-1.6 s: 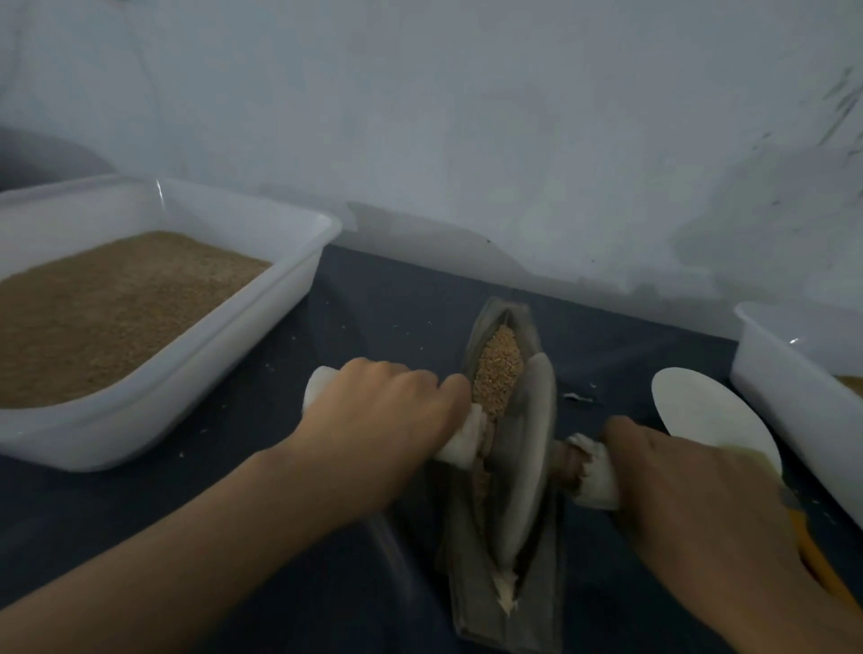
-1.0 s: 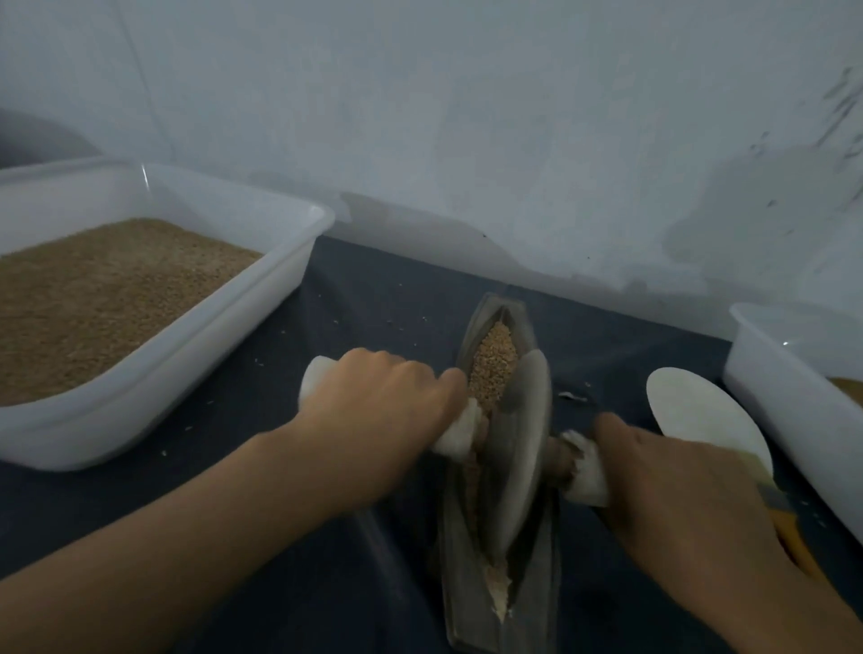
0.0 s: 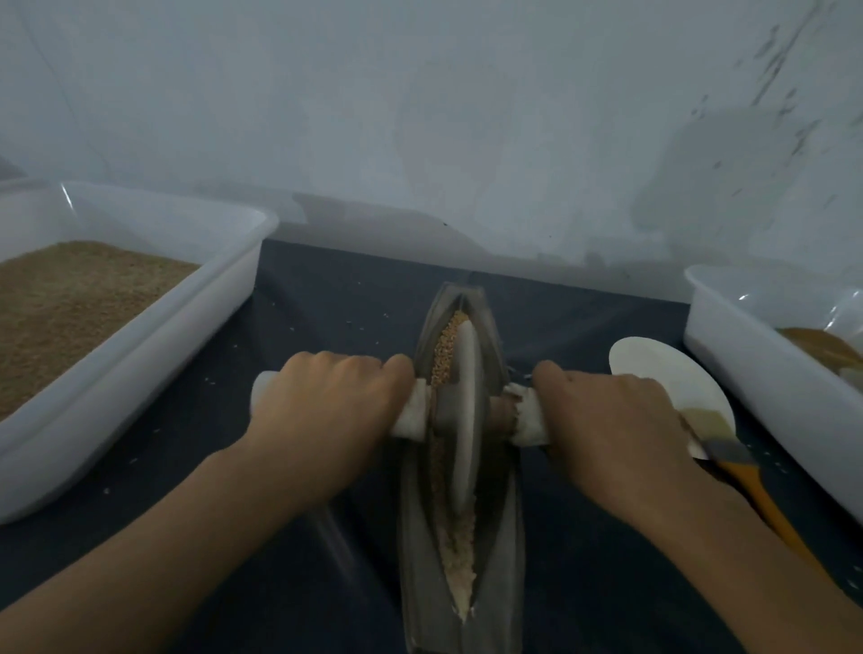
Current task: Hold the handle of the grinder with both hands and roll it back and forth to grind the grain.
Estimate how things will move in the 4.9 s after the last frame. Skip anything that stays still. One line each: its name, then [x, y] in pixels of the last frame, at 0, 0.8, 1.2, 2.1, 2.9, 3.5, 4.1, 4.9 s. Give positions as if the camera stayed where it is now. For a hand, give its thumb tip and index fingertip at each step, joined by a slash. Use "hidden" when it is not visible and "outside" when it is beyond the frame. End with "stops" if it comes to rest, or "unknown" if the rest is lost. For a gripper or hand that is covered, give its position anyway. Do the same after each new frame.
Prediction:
metal grinding wheel with wrapped handles: [464, 414] [465, 390] [461, 434] [472, 447] [444, 442] [462, 446] [463, 401] [469, 423]
left hand: [381, 415]/[381, 395] [398, 388]/[402, 366] [393, 436]/[396, 403] [387, 428]/[395, 405] [385, 461]/[378, 436] [365, 473]/[389, 427] [388, 402]/[394, 375] [385, 421]/[397, 391]
right hand: [568, 461]/[563, 413] [528, 404]/[539, 378] [561, 487]/[555, 435] [560, 513]/[567, 458] [563, 482]/[550, 429] [567, 527]/[561, 444] [531, 421]/[536, 393] [546, 472]/[548, 424]

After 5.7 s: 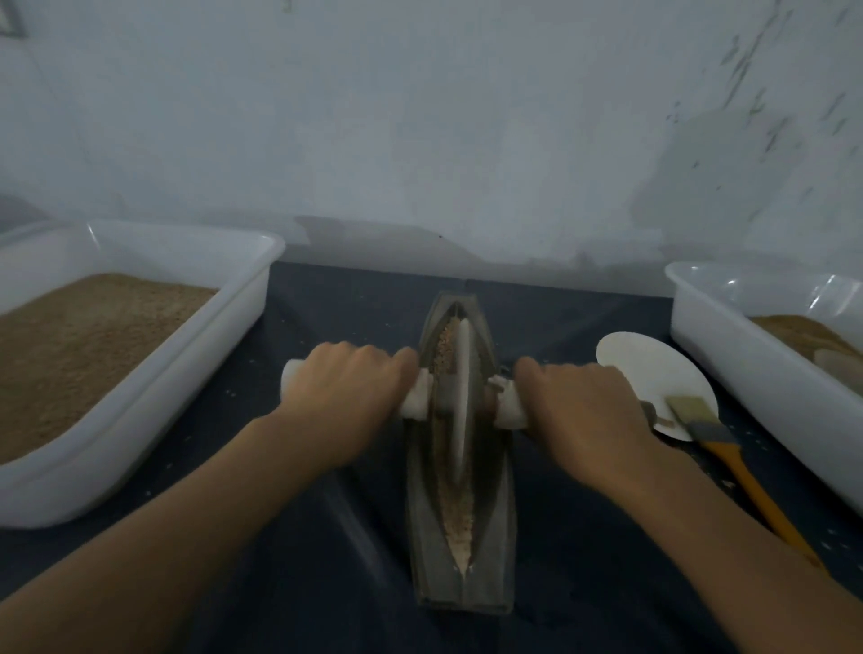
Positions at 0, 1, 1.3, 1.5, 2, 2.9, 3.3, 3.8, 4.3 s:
metal grinding wheel with wrapped handles: [461, 398] [461, 430] [466, 401] [461, 363] [460, 410] [465, 385] [462, 361] [457, 366] [472, 414]
left hand: [390, 396]/[395, 375] [361, 435]/[374, 420] [377, 396]/[387, 384] [394, 355]/[396, 345] [380, 417]/[386, 395] [391, 382]/[398, 366] [400, 362]/[407, 343] [392, 368]/[394, 353] [380, 408]/[398, 389]
right hand: [526, 417]/[529, 390] [564, 449]/[561, 423] [521, 413]/[539, 391] [517, 370]/[526, 352] [558, 465]/[548, 416] [525, 412]/[533, 382] [515, 374]/[526, 355] [513, 374]/[518, 356] [537, 458]/[536, 413]

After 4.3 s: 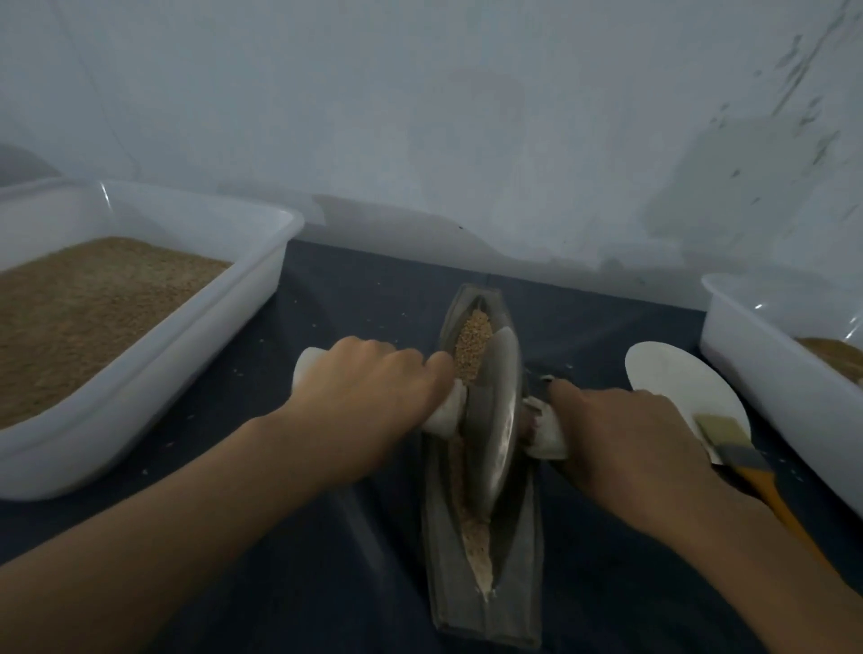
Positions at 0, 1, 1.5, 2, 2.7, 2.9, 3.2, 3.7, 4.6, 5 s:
metal grinding wheel with wrapped handles: [495, 417] [487, 392] [482, 399] [490, 350] [485, 370] [490, 345] [482, 413] [485, 343] [478, 350] [484, 406]
left hand: [395, 401]/[419, 384] [404, 381]/[414, 360] [407, 392]/[416, 368] [414, 335]/[425, 323] [411, 358]/[421, 345] [421, 333]/[433, 318] [397, 415]/[411, 388] [418, 342]/[423, 325] [417, 347]/[417, 332] [406, 401]/[415, 377]
right hand: [558, 469]/[565, 422] [548, 414]/[561, 391] [548, 422]/[563, 397] [535, 366]/[553, 351] [543, 385]/[558, 366] [537, 363]/[557, 345] [559, 436]/[562, 408] [543, 363]/[556, 342] [539, 363]/[550, 344] [548, 432]/[564, 405]

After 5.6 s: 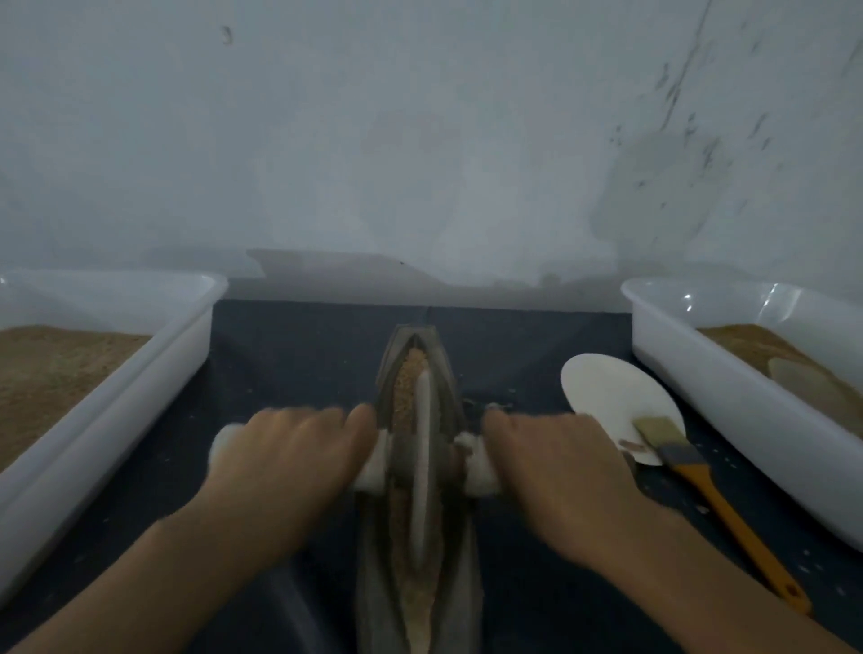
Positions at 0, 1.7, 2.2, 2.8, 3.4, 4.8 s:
metal grinding wheel with wrapped handles: [422, 461] [407, 487] [408, 411] [409, 406] [416, 467] [419, 481]
left hand: [343, 495]/[361, 448] [376, 503]/[382, 449] [359, 428]/[354, 405] [342, 434]/[347, 404] [335, 494]/[343, 453] [341, 493]/[341, 462]
right hand: [513, 498]/[500, 453] [517, 520]/[510, 477] [480, 406]/[475, 385] [474, 406]/[476, 387] [506, 481]/[497, 451] [522, 534]/[506, 478]

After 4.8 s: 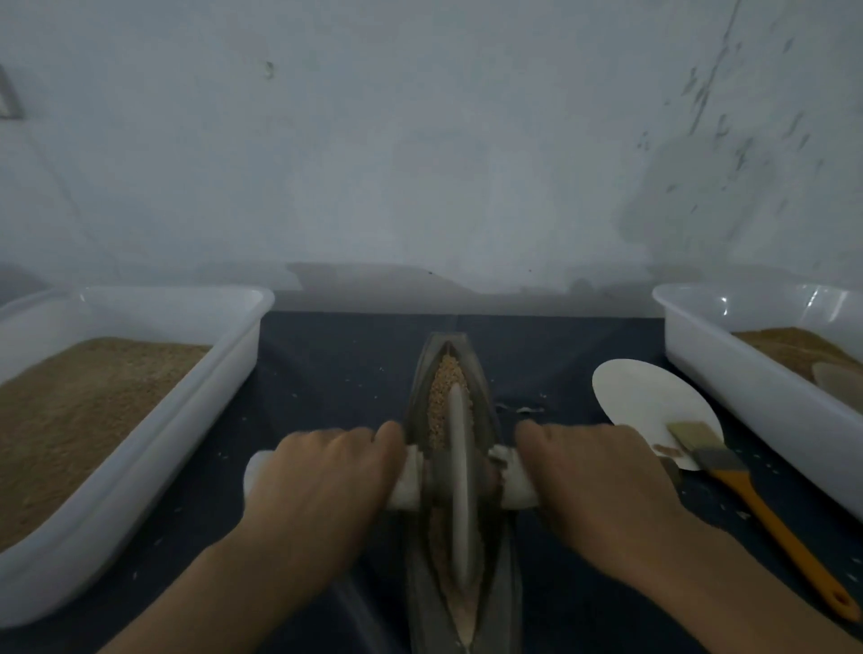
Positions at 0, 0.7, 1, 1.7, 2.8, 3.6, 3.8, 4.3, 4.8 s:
metal grinding wheel with wrapped handles: [458, 479] [450, 442] [455, 457] [471, 482] [448, 398] [451, 411] [454, 393] [454, 434] [453, 454]
left hand: [385, 488]/[386, 459] [392, 451]/[389, 426] [386, 472]/[383, 442] [357, 489]/[371, 467] [374, 401]/[375, 395] [373, 430]/[380, 410] [390, 390]/[389, 380] [360, 455]/[371, 435] [372, 503]/[385, 454]
right hand: [558, 532]/[542, 477] [516, 444]/[509, 416] [540, 484]/[529, 446] [559, 517]/[555, 476] [517, 397]/[516, 385] [516, 417]/[518, 400] [508, 396]/[514, 381] [513, 436]/[522, 419] [532, 461]/[519, 437]

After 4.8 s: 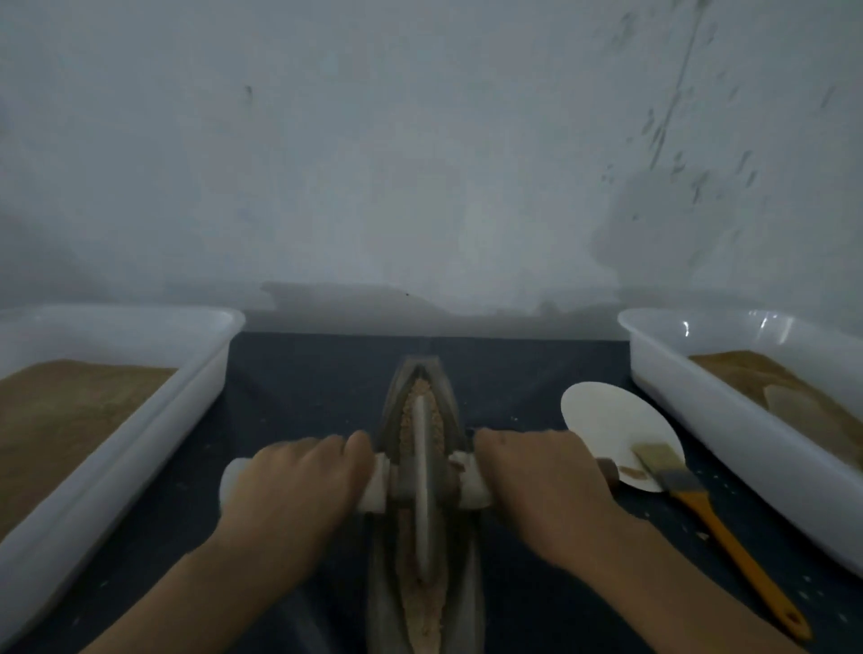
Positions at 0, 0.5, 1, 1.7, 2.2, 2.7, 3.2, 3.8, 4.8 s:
metal grinding wheel with wrapped handles: [422, 481] [411, 437] [428, 492] [429, 499] [415, 458] [419, 444] [422, 499] [416, 489] [431, 503]
left hand: [338, 534]/[352, 483] [365, 452]/[363, 429] [341, 533]/[360, 480] [341, 514]/[348, 486] [359, 476]/[350, 450] [362, 453]/[357, 436] [353, 515]/[347, 486] [354, 502]/[347, 476] [349, 497]/[350, 477]
right hand: [500, 487]/[488, 463] [494, 462]/[484, 437] [497, 496]/[492, 476] [524, 549]/[510, 498] [478, 461]/[476, 437] [477, 443]/[473, 425] [490, 493]/[480, 466] [486, 487]/[479, 456] [500, 514]/[502, 489]

